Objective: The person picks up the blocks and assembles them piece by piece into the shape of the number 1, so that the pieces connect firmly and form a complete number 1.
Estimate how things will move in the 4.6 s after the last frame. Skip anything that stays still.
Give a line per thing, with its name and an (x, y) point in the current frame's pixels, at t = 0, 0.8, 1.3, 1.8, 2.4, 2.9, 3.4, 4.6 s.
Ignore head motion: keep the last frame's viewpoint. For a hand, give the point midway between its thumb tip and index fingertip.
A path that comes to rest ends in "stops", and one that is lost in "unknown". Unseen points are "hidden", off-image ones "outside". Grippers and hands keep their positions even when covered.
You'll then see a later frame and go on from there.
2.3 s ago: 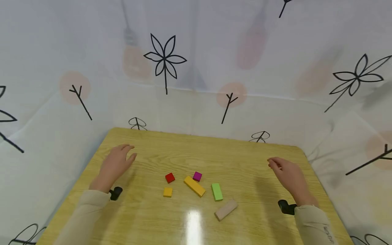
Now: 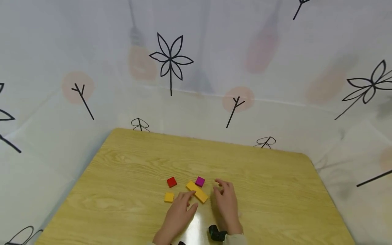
long yellow block: (197, 192) (195, 194) (190, 199) (193, 201) (197, 205) (194, 206) (193, 208) (192, 214)
light green block: hidden (220, 195) (215, 196) (217, 193) (217, 185) (207, 188) (200, 191) (195, 199)
left hand: (203, 199) (208, 201) (204, 210) (200, 211) (199, 207) (195, 206) (194, 207) (194, 213)
right hand: (220, 184) (222, 191) (218, 193) (222, 186) (222, 179) (214, 181) (207, 186) (201, 193)

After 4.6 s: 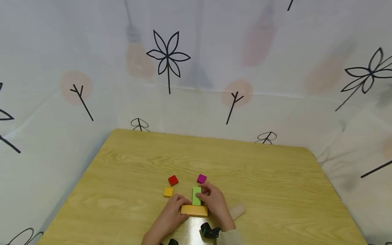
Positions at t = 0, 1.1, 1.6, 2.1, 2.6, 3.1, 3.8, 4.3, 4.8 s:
right hand: (203, 191) (201, 196) (200, 197) (200, 197) (200, 198) (202, 193) (225, 195) (248, 199) (249, 203)

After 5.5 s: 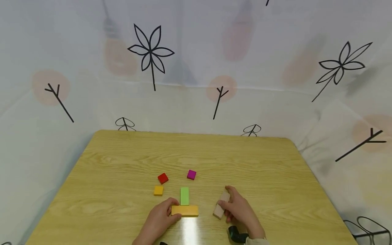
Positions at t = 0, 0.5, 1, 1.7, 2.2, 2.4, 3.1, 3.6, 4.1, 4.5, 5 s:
plain wooden block: (222, 204) (220, 204) (220, 203) (215, 199) (208, 194) (205, 193) (198, 187) (191, 184) (188, 183) (187, 181) (184, 176)
magenta cube: (192, 175) (192, 175) (192, 175) (192, 175) (192, 175) (192, 175) (192, 175) (192, 175) (192, 175) (192, 172) (190, 167)
right hand: (227, 194) (224, 197) (225, 195) (221, 191) (215, 186) (212, 185) (203, 180) (195, 176) (191, 174) (191, 173) (190, 170)

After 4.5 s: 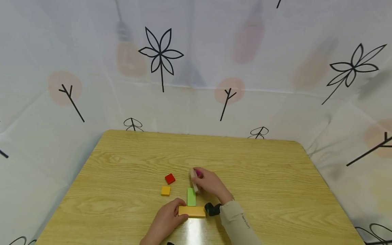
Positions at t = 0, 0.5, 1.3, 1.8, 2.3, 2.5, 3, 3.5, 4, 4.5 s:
plain wooden block: (194, 182) (192, 177) (190, 174) (188, 175) (189, 176) stops
magenta cube: (198, 173) (196, 168) (200, 163) stops

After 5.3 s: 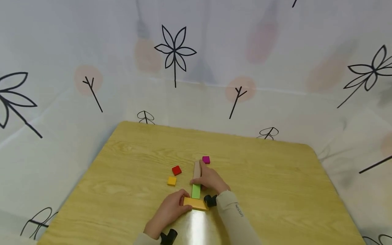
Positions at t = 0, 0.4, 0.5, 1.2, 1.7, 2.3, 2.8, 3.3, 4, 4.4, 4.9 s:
right hand: (201, 171) (200, 172) (201, 172) (202, 172) (203, 172) (203, 172) (204, 169) (214, 166) (218, 161) (215, 158) (212, 157)

